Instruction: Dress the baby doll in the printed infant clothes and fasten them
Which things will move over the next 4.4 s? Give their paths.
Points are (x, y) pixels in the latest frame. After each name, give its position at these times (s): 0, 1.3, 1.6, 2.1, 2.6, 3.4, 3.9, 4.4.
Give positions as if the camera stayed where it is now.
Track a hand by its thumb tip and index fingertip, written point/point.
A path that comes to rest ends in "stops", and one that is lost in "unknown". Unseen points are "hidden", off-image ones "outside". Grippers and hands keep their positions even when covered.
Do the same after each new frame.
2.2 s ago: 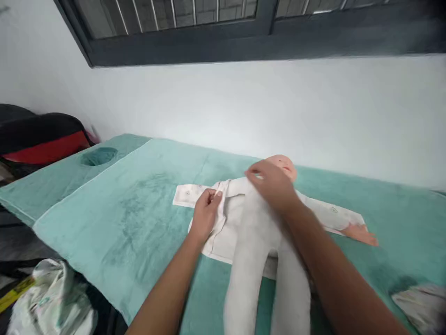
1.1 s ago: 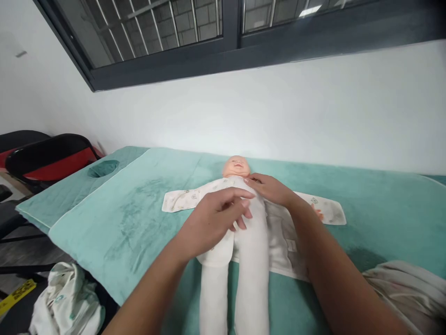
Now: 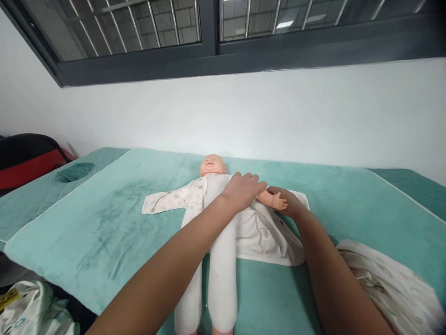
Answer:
baby doll: (213, 223) (211, 228) (212, 231) (212, 231) (212, 231) (203, 226) (212, 230) (212, 230)
printed infant shirt: (240, 219) (224, 203) (215, 205) (213, 209) (208, 211) (205, 206) (188, 209) (188, 209)
printed infant pants: (390, 287) (390, 287) (390, 287) (390, 287) (373, 284) (260, 233) (258, 228) (235, 256)
left hand: (249, 188)/(258, 189) (226, 169)/(227, 174) (229, 185)/(226, 177) (209, 175)/(215, 167) (179, 209)/(184, 202) (181, 196)/(185, 192) (181, 210)/(184, 211) (168, 231)/(170, 228)
right hand: (262, 200)/(261, 197) (223, 213)/(216, 185) (218, 216)/(205, 200) (193, 256)/(190, 258) (367, 287)/(389, 282) (257, 234)/(257, 228) (269, 234)/(257, 215) (260, 260)/(227, 252)

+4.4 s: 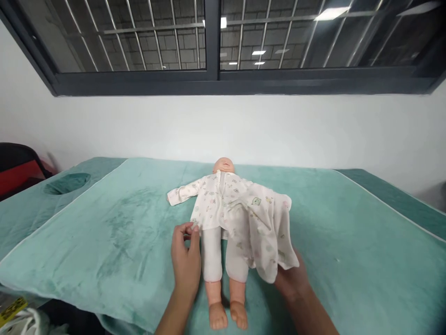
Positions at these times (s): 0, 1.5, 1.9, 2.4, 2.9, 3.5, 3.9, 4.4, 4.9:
printed infant pants: (263, 231) (202, 238) (201, 261) hidden outside (215, 306) (225, 289) (231, 301) outside
left hand: (196, 226)/(194, 225) (171, 185)/(182, 186) (160, 179)/(152, 196) unknown
right hand: (280, 232)/(251, 234) (261, 218)/(259, 225) (212, 309)/(242, 306) unknown

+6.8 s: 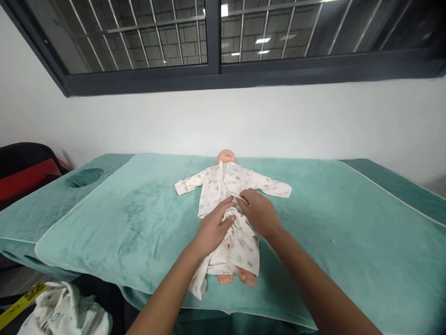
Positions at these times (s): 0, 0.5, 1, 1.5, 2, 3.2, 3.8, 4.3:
baby doll: (227, 200) (227, 200) (227, 200) (227, 200) (227, 200) (227, 200) (227, 200) (221, 210)
printed infant pants: (231, 247) (230, 243) (226, 242) (221, 239) (216, 249) (220, 250) (211, 276) (215, 273)
left hand: (233, 215)/(237, 203) (234, 204)/(234, 201) (209, 207)/(212, 207) (221, 197)/(218, 190) (217, 201)/(216, 203) (212, 213)/(215, 213) (197, 272)/(198, 272) (200, 256)/(202, 253)
right hand: (242, 201)/(242, 203) (259, 213)/(258, 213) (256, 211)/(262, 222) (222, 209)/(220, 211) (219, 249)/(212, 237) (213, 242)/(210, 237) (206, 259)/(218, 250) (206, 253)/(214, 245)

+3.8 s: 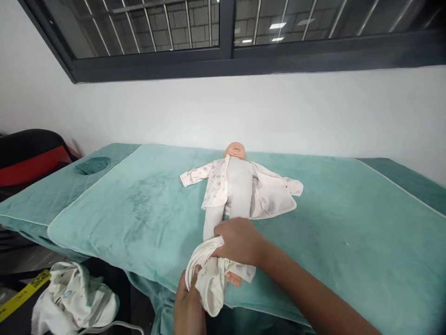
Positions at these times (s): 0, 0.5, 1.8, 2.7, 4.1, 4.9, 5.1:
baby doll: (230, 203) (230, 204) (229, 198) (229, 198) (233, 190) stops
printed infant pants: (215, 270) (220, 268) (225, 244) (228, 243) (232, 224) (233, 221) (233, 220)
left hand: (201, 265)/(201, 264) (205, 249)/(206, 247) (223, 203)/(219, 189) (209, 220)/(207, 217) (218, 179)/(211, 186) (216, 181)/(216, 184) (214, 192)/(218, 187)
right hand: (211, 253)/(223, 244) (211, 248)/(219, 240) (234, 213)/(235, 214) (251, 219)/(256, 223) (243, 172)/(240, 174) (251, 179)/(258, 189) (253, 192)/(257, 195)

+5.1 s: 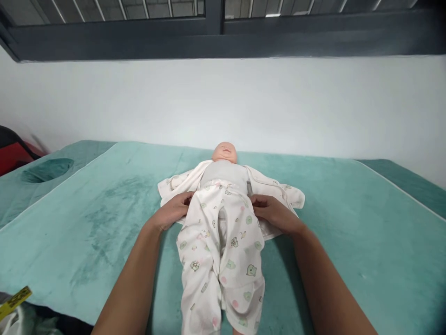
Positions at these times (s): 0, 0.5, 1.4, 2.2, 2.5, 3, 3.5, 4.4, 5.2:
printed infant pants: (222, 251) (222, 254) (222, 258) (224, 260) (223, 262) (223, 248) (225, 241) (224, 236) (225, 246)
left hand: (198, 210)/(203, 203) (199, 208)/(204, 200) (200, 204)/(195, 203) (195, 198)/(197, 195) (202, 196)/(200, 195) (202, 173)/(197, 177) (205, 175)/(206, 177) (201, 169)/(204, 169) (197, 194)/(200, 191)
right hand: (248, 210)/(252, 213) (252, 208)/(249, 201) (245, 204)/(254, 205) (247, 199)/(248, 198) (245, 197)/(247, 199) (243, 178)/(246, 182) (238, 177)/(239, 179) (235, 167)/(238, 172) (248, 193)/(243, 195)

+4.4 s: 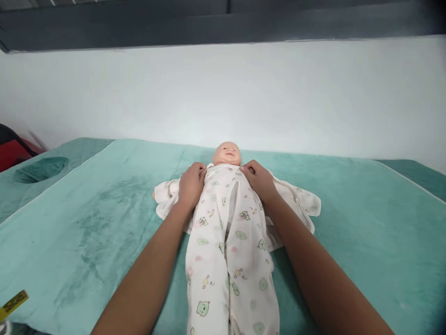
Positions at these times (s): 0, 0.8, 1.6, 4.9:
printed infant pants: (229, 247) (230, 261) (230, 260) (231, 253)
left hand: (204, 170)/(206, 170) (199, 200)/(202, 195) (207, 215)/(212, 205) unknown
right hand: (242, 168)/(245, 174) (256, 198)/(250, 201) (255, 203)/(246, 199) (246, 195)/(249, 200)

